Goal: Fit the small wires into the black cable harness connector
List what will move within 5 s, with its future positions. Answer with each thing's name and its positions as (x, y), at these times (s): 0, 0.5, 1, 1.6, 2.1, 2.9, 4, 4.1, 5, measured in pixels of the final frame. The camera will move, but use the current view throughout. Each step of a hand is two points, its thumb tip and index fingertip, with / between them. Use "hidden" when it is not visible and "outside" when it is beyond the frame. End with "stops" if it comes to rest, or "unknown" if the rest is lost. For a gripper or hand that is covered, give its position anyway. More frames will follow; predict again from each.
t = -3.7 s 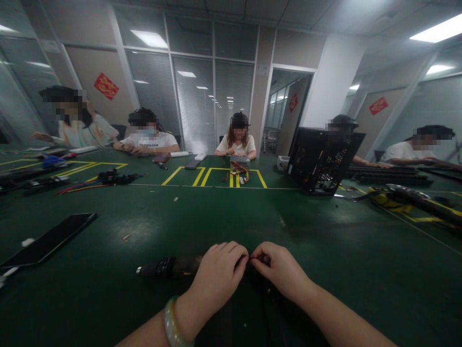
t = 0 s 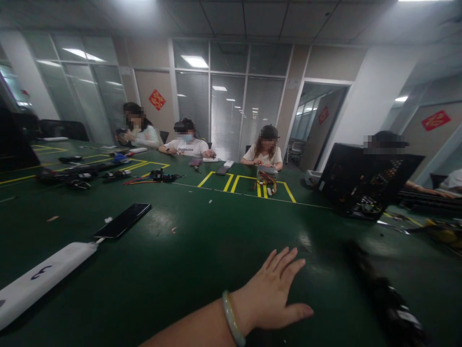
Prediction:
black tubular cable harness: hidden (240, 273) (237, 264) (237, 259) (236, 262) stops
left hand: (316, 317)/(306, 261) (300, 283)/(290, 267) (282, 279)/(285, 264) (278, 274)/(279, 267) (281, 275)/(283, 274) (281, 272)/(283, 270) (286, 282)/(288, 281) (285, 283)/(287, 282) (283, 282)/(286, 277)

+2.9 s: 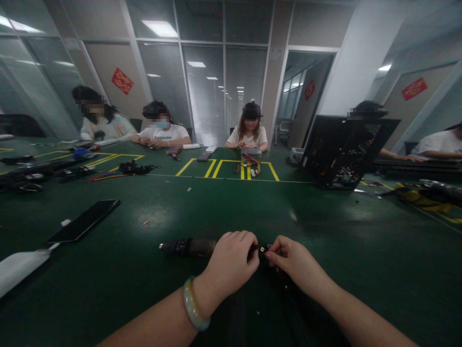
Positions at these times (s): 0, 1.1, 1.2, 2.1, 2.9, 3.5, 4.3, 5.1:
left hand: (255, 251)/(257, 249) (260, 259)/(262, 258) (259, 260)/(261, 259) (258, 260)/(260, 255) (258, 258)/(261, 255) stops

